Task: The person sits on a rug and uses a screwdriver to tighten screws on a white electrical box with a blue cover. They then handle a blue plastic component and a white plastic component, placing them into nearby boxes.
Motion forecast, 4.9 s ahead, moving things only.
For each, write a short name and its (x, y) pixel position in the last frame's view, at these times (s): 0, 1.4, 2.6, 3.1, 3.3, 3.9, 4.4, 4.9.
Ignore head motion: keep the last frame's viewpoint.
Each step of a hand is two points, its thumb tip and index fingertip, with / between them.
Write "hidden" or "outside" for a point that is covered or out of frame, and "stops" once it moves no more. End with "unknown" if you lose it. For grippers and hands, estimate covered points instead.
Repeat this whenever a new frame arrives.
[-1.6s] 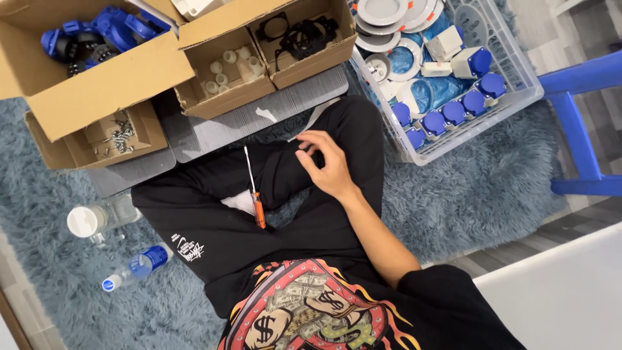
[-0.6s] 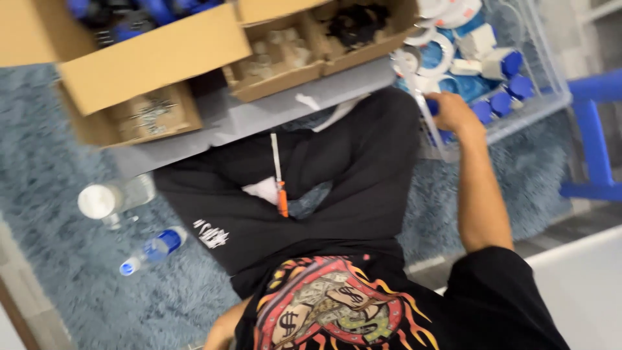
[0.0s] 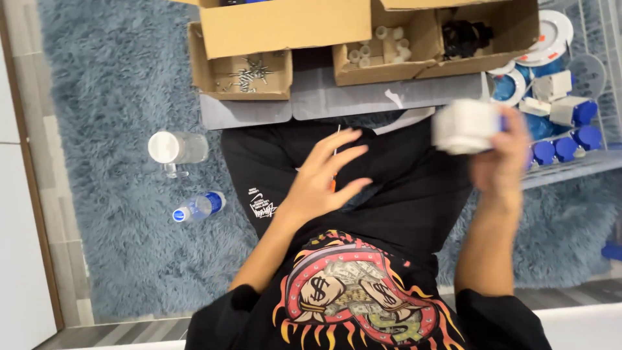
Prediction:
white electrical box with blue cover: (468, 126) (344, 102) (347, 103) (352, 104) (351, 104) (356, 102) stops
white plastic cable gland: hidden (337, 102) (335, 102) (337, 101) (337, 102) (339, 89) (380, 54) hidden
left hand: (365, 177)/(363, 151) (353, 112)/(337, 105) (351, 105)/(343, 91) (345, 105)/(346, 94) (352, 104)/(343, 95) (353, 94)/(343, 79) (375, 60)/(378, 64) (376, 89)/(375, 84)
right hand: (489, 137)/(495, 108) (347, 121)/(353, 90) (346, 122)/(353, 89) (346, 123)/(352, 89) (346, 122)/(353, 90) (355, 133)/(372, 97) (327, 182)/(327, 168) (344, 182)/(336, 165)

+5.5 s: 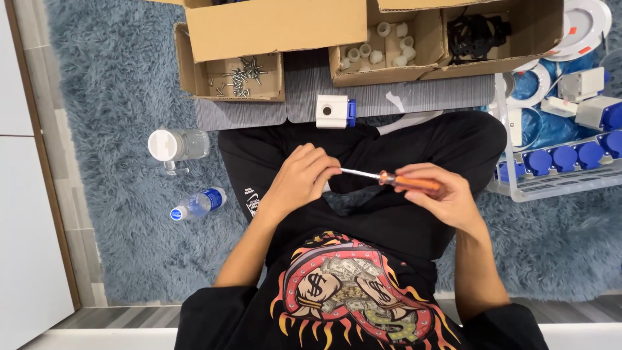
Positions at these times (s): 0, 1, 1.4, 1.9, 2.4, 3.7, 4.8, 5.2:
orange-handled screwdriver: (387, 178) (430, 134) (427, 136) (426, 138) (426, 137) (428, 132) stops
left hand: (341, 169)/(340, 169) (352, 126)/(347, 103) (352, 126)/(346, 103) (351, 126)/(345, 102) (343, 126)/(345, 98) stops
right hand: (405, 195)/(403, 178) (469, 137)/(474, 133) (458, 139)/(461, 134) (460, 128)/(448, 133) (462, 129)/(451, 129) (454, 140)/(463, 127) (464, 138)/(459, 121) (458, 137)/(464, 120)

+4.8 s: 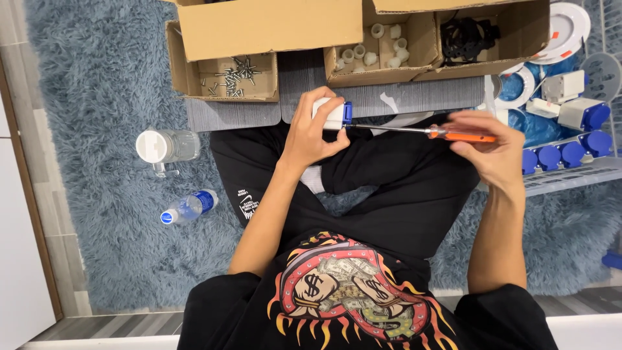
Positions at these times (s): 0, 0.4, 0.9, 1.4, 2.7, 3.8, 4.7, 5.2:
orange-handled screwdriver: (427, 131) (428, 131) (429, 130) (428, 132) (445, 127) (443, 126) (430, 127) (427, 128)
left hand: (343, 125)/(341, 100) (344, 124)/(342, 100) (344, 125)/(342, 101) (344, 125)/(342, 100) (263, 84)/(254, 94) (349, 132)/(339, 108) (350, 125)/(347, 105) (350, 126)/(348, 106)
right hand: (459, 139)/(455, 123) (454, 139)/(460, 122) (457, 137)/(457, 122) (459, 126)/(454, 121) (484, 142)/(484, 131) (494, 131)/(494, 126) (477, 129)/(476, 124) (467, 123)/(459, 127)

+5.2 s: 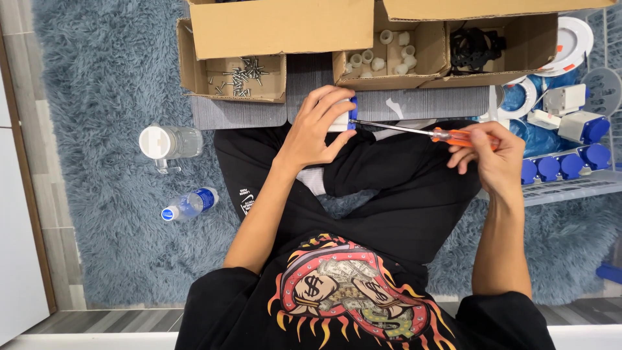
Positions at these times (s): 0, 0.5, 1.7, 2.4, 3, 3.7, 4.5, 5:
right hand: (470, 131)/(462, 134) (468, 129)/(458, 126) (462, 124)/(453, 128) (460, 129)/(458, 128) (459, 131)/(459, 127) (455, 139)/(459, 133) (460, 135)/(456, 125) (452, 146)/(459, 135)

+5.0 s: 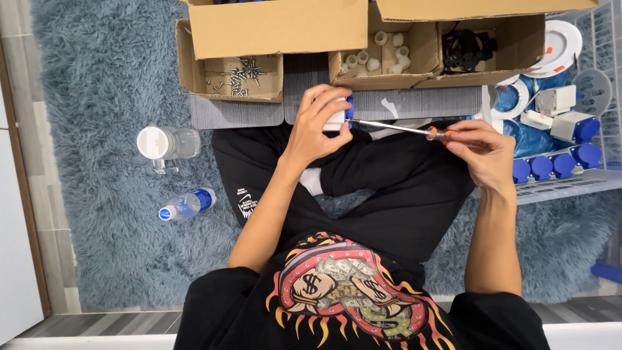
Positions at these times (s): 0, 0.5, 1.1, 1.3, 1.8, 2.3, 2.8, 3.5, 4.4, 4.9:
orange-handled screwdriver: (426, 132) (427, 135) (434, 140) (433, 142) (440, 141) (435, 144) (425, 142) (418, 140) (414, 144) (413, 142)
left hand: (346, 121)/(349, 109) (347, 120)/(349, 109) (353, 118)/(357, 117) (312, 101)/(316, 102) (288, 89)/(282, 94) (354, 119)/(334, 89) (340, 117)/(332, 108) (340, 122)/(342, 111) (336, 121)/(344, 110) (333, 123)/(343, 110)
right hand: (446, 146)/(452, 135) (449, 142)/(453, 134) (456, 155)/(464, 146) (455, 156)/(462, 143) (469, 154)/(470, 144) (477, 153)/(479, 149) (470, 148)/(473, 144) (461, 143)/(466, 138) (450, 135)/(441, 133) (448, 134)/(439, 134)

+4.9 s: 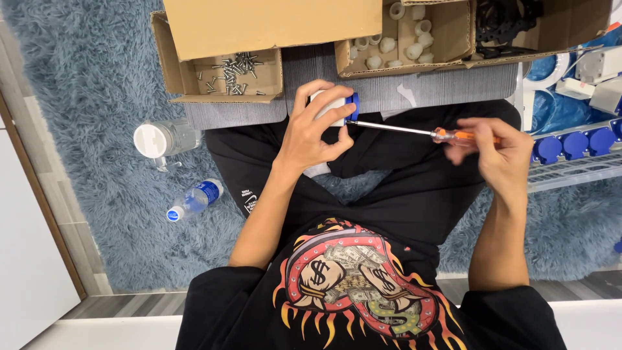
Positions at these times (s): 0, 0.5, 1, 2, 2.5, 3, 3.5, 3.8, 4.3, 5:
orange-handled screwdriver: (431, 134) (433, 131) (434, 130) (438, 125) (439, 124) (438, 125) (439, 125) (438, 127) (438, 128) (448, 127)
left hand: (341, 122)/(351, 110) (342, 121)/(350, 110) (342, 121)/(351, 111) (341, 121)/(351, 111) (342, 120)/(351, 111) (343, 119)/(352, 110) (343, 118)/(352, 110) (344, 118)/(353, 109) (345, 118)/(353, 109) (354, 115)/(352, 109)
right hand: (473, 127)/(461, 125) (471, 127)/(464, 121) (476, 123)/(466, 120) (466, 137)/(479, 113) (473, 132)/(477, 114) (468, 137)/(478, 117) (469, 135)/(479, 121) (478, 114)/(468, 115) (479, 121)/(469, 117) (472, 146)/(485, 135)

